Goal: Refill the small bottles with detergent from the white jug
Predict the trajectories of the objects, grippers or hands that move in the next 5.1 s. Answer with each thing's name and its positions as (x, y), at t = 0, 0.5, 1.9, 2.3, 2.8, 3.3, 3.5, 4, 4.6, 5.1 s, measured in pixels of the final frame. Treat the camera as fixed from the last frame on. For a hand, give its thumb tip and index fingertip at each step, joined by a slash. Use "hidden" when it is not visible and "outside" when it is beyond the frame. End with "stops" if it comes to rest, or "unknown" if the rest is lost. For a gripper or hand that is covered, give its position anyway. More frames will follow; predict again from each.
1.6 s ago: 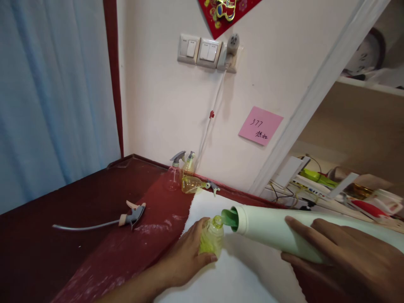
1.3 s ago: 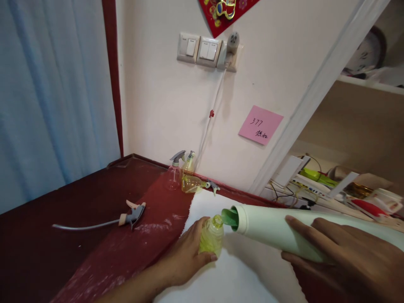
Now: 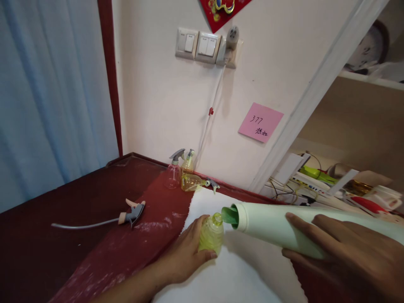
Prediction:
white detergent jug: (281, 226) (281, 225) (281, 225) (281, 225) (279, 226) (257, 205) (243, 198) stops
left hand: (212, 256)/(209, 216) (212, 255)/(209, 216) (212, 255)/(211, 216) (213, 255)/(211, 217) (212, 254)/(209, 216) (210, 249)/(204, 215) (209, 248)/(203, 214) (210, 245)/(203, 213) (214, 255)/(210, 213) (166, 225)/(166, 232)
right hand: (300, 245)/(291, 220) (304, 246)/(293, 221) (302, 248)/(287, 221) (302, 249)/(287, 220) (289, 242)/(290, 216) (271, 197)/(279, 189) (263, 191)/(268, 188) (262, 197)/(270, 191) (208, 239)/(217, 214) (208, 238)/(216, 216)

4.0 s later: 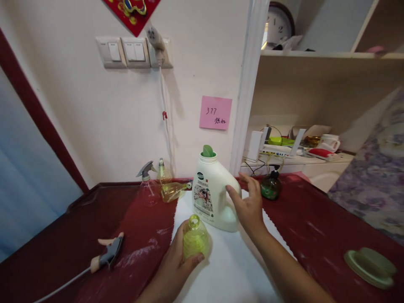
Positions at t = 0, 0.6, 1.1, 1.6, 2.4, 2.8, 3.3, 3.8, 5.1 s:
small yellow translucent bottle: (196, 239) (195, 239) (197, 241) (197, 241) (196, 240) (196, 238) (195, 238) (196, 240) (200, 246)
grey and peach spray head with tube: (110, 252) (110, 252) (110, 252) (111, 255) (131, 193) (174, 163) (187, 192) (192, 208) (197, 210)
left hand: (198, 252)/(187, 220) (198, 263)/(192, 219) (135, 259)/(145, 262) (99, 271)/(110, 250) (137, 198)/(140, 187) (177, 173)/(176, 175) (193, 200)/(188, 190) (196, 218)/(193, 209) (200, 221)/(198, 213)
right hand: (229, 186)/(236, 176) (193, 247)/(198, 217) (193, 247)/(199, 220) (192, 247)/(199, 220) (192, 250)/(198, 219) (192, 250)/(198, 219) (191, 252)/(198, 218) (189, 252)/(198, 217) (205, 233)/(213, 203)

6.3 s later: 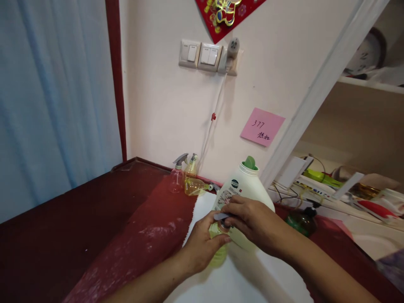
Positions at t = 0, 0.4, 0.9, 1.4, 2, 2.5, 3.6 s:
left hand: (230, 238)/(229, 217) (232, 234)/(226, 221) (237, 243)/(229, 222) (233, 237)/(233, 227) (231, 234)/(229, 224) (235, 240)/(227, 222) (231, 234)/(232, 228)

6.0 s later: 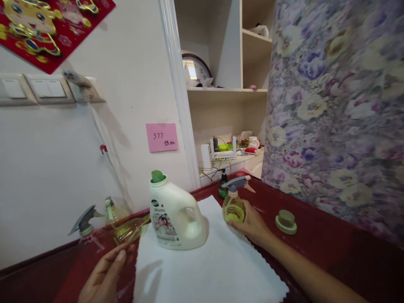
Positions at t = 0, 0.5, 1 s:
small yellow translucent bottle: (234, 210) (237, 197) (237, 197)
right hand: (230, 221)/(234, 203) (235, 199)/(238, 194) (234, 202)/(239, 193)

